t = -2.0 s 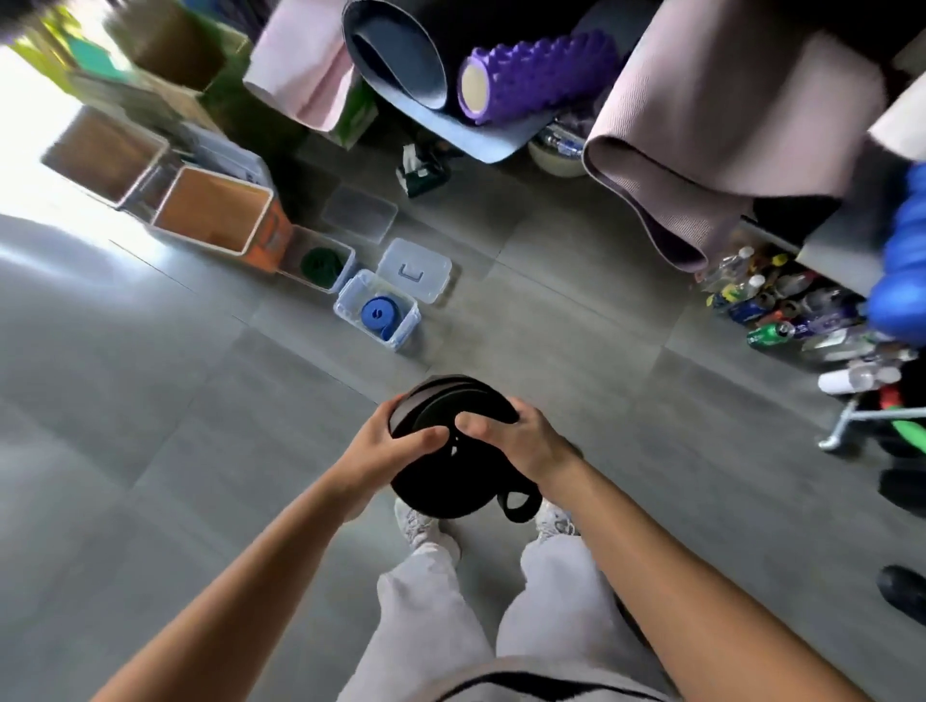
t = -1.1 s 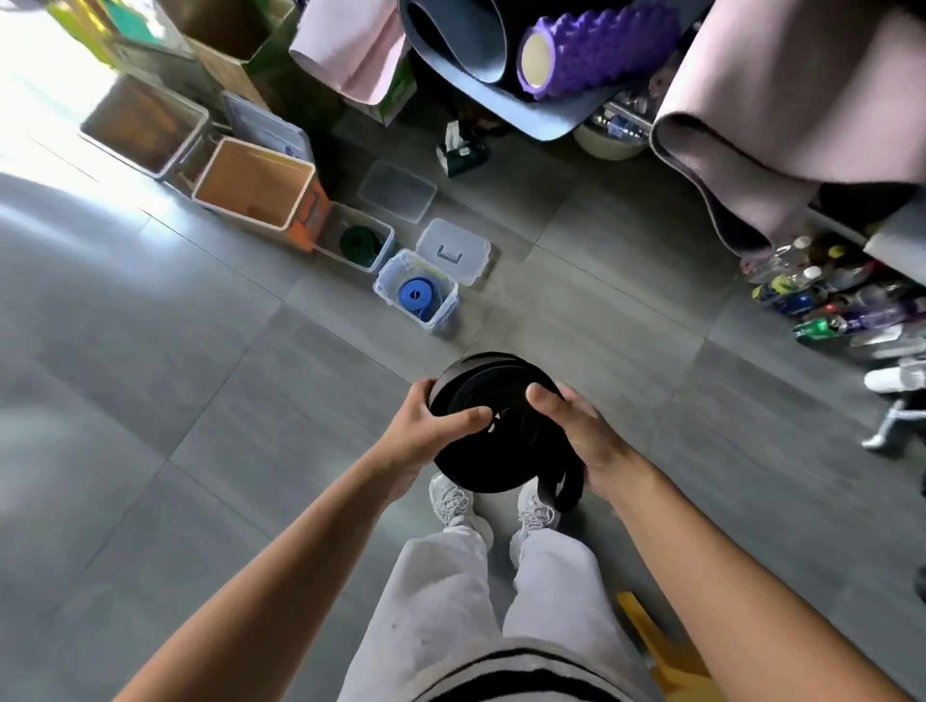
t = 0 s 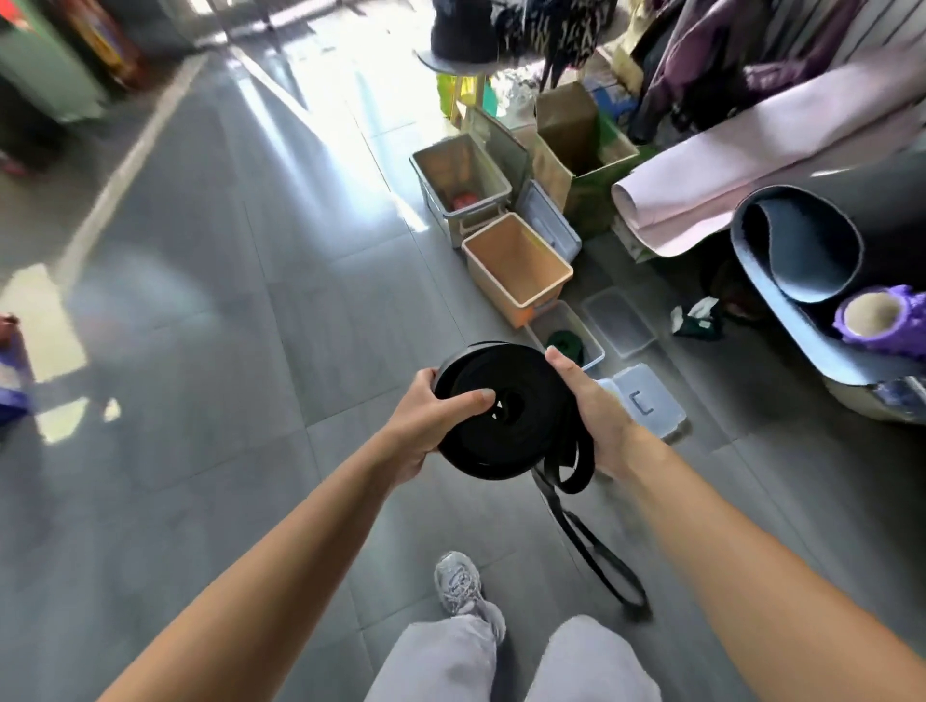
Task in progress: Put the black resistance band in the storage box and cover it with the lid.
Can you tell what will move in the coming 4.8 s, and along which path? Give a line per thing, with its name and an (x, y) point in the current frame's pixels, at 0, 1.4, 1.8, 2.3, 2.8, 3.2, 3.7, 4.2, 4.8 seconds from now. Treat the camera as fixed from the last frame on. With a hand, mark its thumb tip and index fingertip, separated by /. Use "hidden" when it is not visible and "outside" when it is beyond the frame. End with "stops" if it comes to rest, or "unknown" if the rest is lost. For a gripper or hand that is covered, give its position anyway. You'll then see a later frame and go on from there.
black resistance band: (501, 410) (449, 118) (479, 190) (481, 228) (473, 226) (461, 227) (476, 222) (508, 248) (508, 262)
black resistance band: (582, 533) (479, 321) (477, 332) (495, 327) (487, 328) (478, 319) stops
left hand: (495, 395)/(470, 372) (452, 163)/(460, 182) (487, 222)/(499, 227) (494, 240)/(510, 244) (488, 238)/(506, 244) (476, 242)/(496, 249) (498, 236)/(513, 241) (521, 257)/(519, 264) (518, 274)/(512, 271)
right hand: (545, 352)/(510, 380) (496, 176)/(482, 198) (507, 232)/(497, 247) (530, 268)/(521, 269) (509, 276)/(503, 278) (501, 243)/(496, 250) (495, 242)/(511, 248) (526, 263)/(536, 277) (519, 280)/(540, 290)

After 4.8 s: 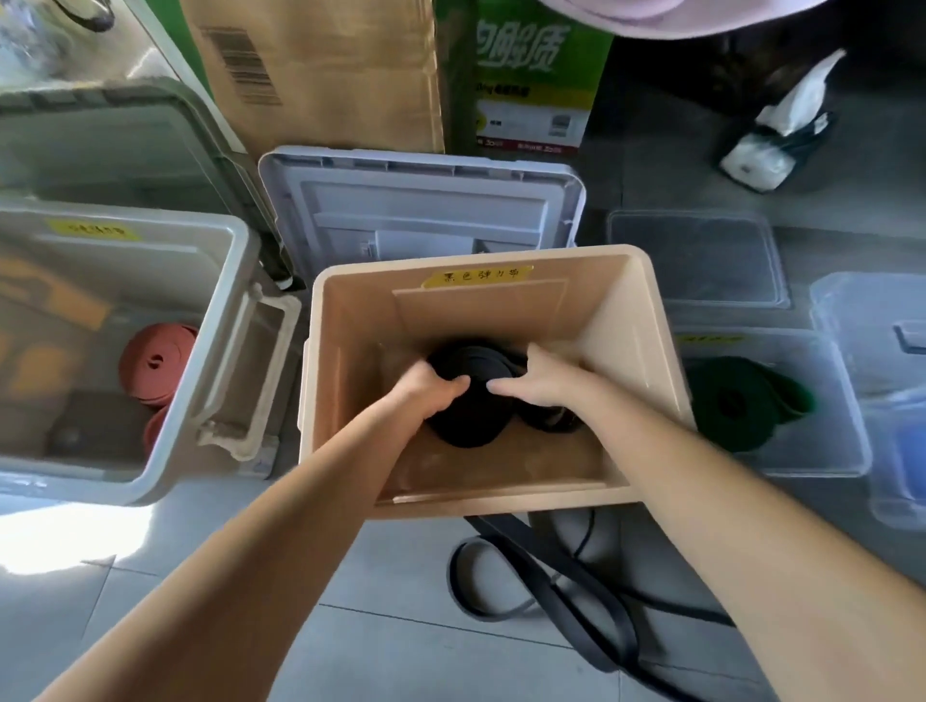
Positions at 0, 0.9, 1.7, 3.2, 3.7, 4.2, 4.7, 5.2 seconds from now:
black resistance band: (557, 591) (622, 602) (611, 517) (622, 483) (622, 490) (599, 472) (584, 483) outside
left hand: (474, 371)/(442, 376) (605, 618)/(602, 586) (607, 580)/(601, 480) (626, 520)/(609, 474) (628, 542)/(642, 492) (601, 500)/(605, 436) (592, 513)/(616, 438) unknown
right hand: (486, 379)/(526, 346) (614, 650)/(634, 608) (629, 553)/(606, 519) (617, 526)/(607, 498) (626, 537)/(647, 518) (632, 584)/(628, 498) (569, 552)/(575, 506) (740, 612)/(709, 503)

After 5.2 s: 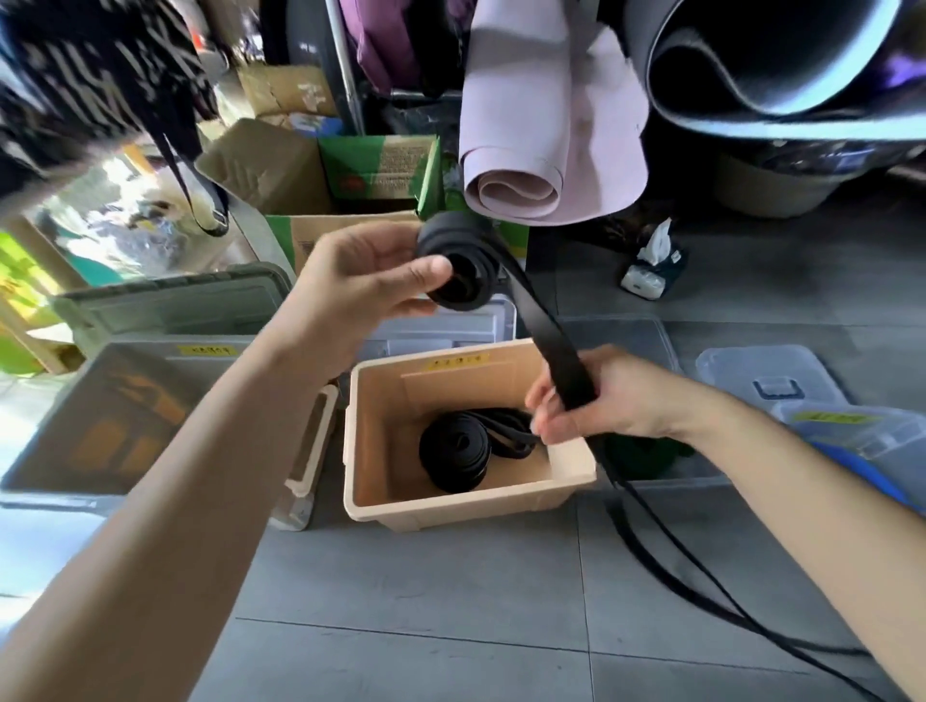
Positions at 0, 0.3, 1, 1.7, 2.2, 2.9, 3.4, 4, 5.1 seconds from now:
black resistance band: (462, 262) (432, 225) (496, 368) (494, 389) (499, 407) (500, 376) (489, 406) (510, 414) (508, 392)
left hand: (449, 271)/(458, 244) (418, 234)/(419, 211) (488, 379)/(501, 347) (471, 381)/(476, 354) (481, 415)/(486, 355) (482, 382)/(493, 356) (480, 399)/(483, 364) (511, 425)/(520, 364) (504, 393)/(531, 323)
right hand: (536, 446)/(526, 414) (557, 369)/(589, 393) (520, 397)/(508, 357) (510, 423)/(503, 383) (511, 416)/(500, 397) (524, 399)/(515, 361) (516, 433)/(508, 395) (507, 438)/(509, 434) (533, 404)/(533, 358)

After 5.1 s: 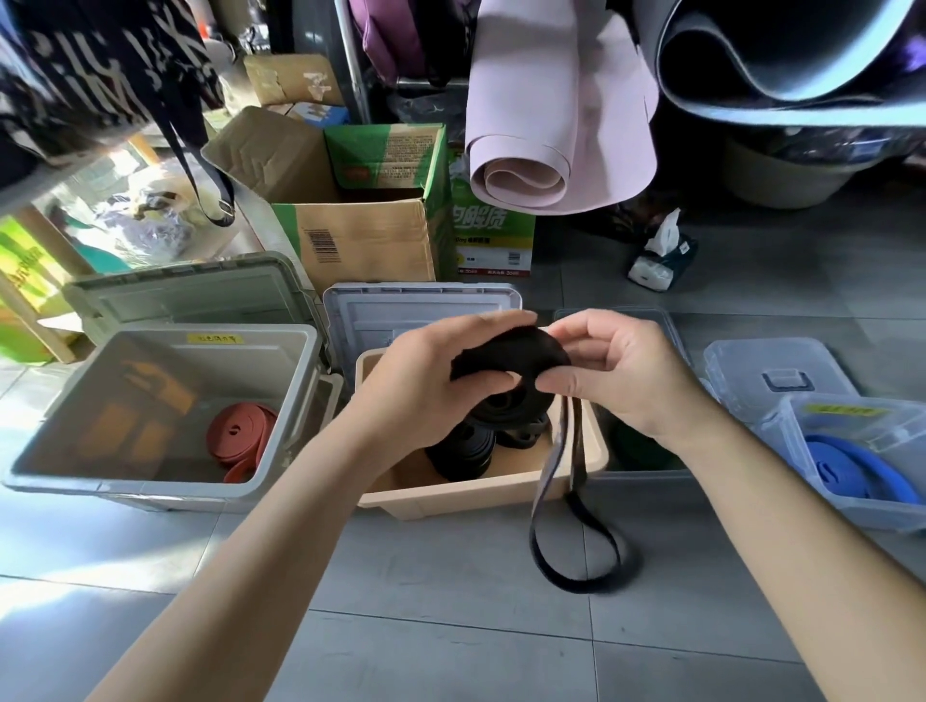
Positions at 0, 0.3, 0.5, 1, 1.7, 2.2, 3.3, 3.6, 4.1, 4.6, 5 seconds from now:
black resistance band: (514, 373) (490, 337) (504, 370) (490, 350) (509, 386) (519, 369) (524, 402) (514, 370) (498, 328) (501, 353) (453, 315)
left hand: (509, 375)/(537, 304) (485, 336)/(471, 277) (501, 377)/(503, 286) (479, 343)/(488, 283) (502, 369)/(541, 316) (508, 362)/(491, 321) (511, 400)/(545, 317) (494, 356)/(516, 292) (477, 332)/(448, 291) (488, 363)/(471, 336) (448, 347)/(430, 296)
right hand: (539, 385)/(539, 340) (522, 374)/(525, 334) (530, 397)/(524, 353) (534, 394)/(529, 360) (523, 394)/(521, 356) (550, 375)/(546, 334) (544, 396)/(534, 363) (547, 384)/(538, 345) (563, 333)/(552, 347) (554, 356)/(540, 329) (496, 335)/(482, 317)

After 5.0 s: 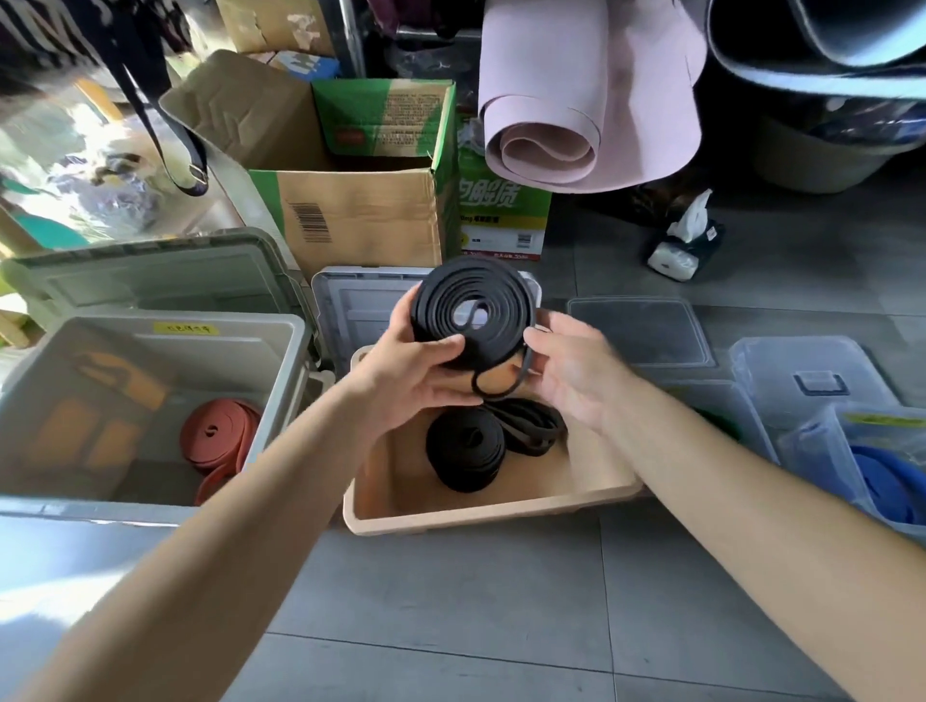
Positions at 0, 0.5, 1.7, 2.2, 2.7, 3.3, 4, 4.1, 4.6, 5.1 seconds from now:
black resistance band: (472, 313) (462, 421) (464, 425) (464, 425) (464, 425) hidden hidden hidden hidden hidden
blue-gray box lid: (398, 301) (398, 301) (398, 301) (433, 281) (476, 359) (488, 424) (484, 416) (483, 417) (494, 399) (494, 399)
left hand: (465, 352)/(443, 288) (462, 440)/(451, 433) (357, 294)/(362, 298) (339, 283)/(346, 284) (313, 362)/(316, 377) (365, 443)/(349, 467) (360, 432)/(348, 446) (359, 431)/(344, 453) (352, 402)/(324, 415) (17, 276)/outside
right hand: (523, 338)/(506, 316) (504, 434)/(496, 428) (540, 289)/(536, 288) (529, 273)/(541, 280) (625, 320)/(632, 328) (619, 433)/(641, 407) (611, 405)/(618, 419) (613, 406)/(620, 417) (545, 352)/(572, 358) (215, 259)/(243, 227)

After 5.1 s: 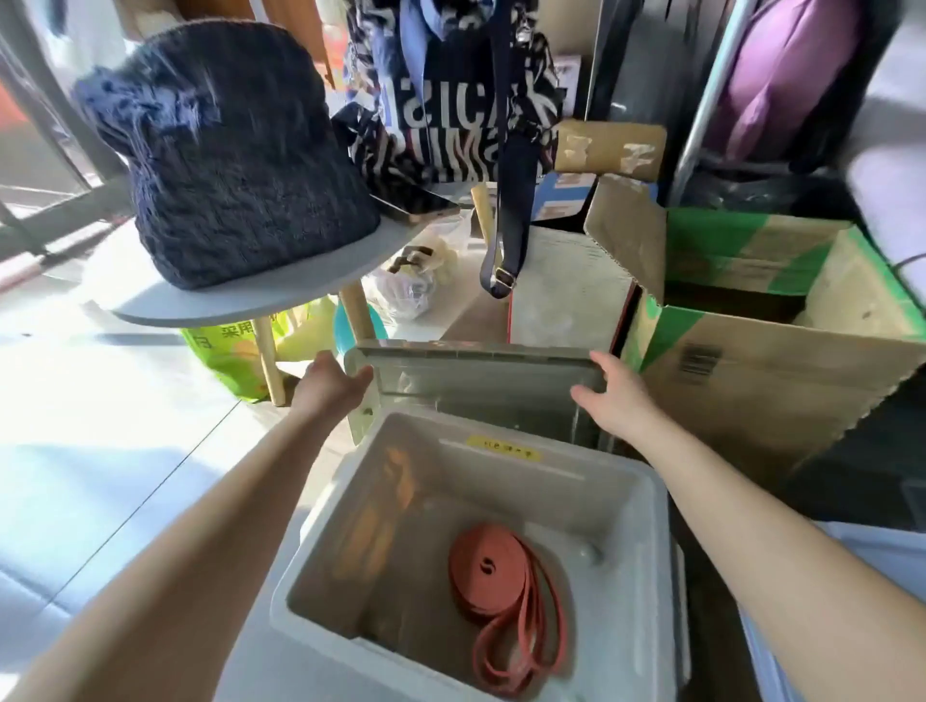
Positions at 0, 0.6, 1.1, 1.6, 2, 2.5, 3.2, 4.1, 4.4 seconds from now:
gray-green box lid: (475, 391) (468, 392) (478, 477) (480, 565) (482, 562) (477, 555) (546, 515) hidden hidden
left hand: (369, 367)/(334, 367) (360, 353)/(378, 372) (288, 426)/(317, 418) (290, 599)/(294, 552) (326, 504)/(333, 539) (343, 506)/(320, 521) (841, 528)/(807, 434) outside outside
right hand: (571, 386)/(592, 352) (587, 344)/(602, 361) (691, 531)/(692, 515) outside (632, 610)/(678, 612) (643, 602)/(681, 596) (903, 549)/(890, 511) outside outside

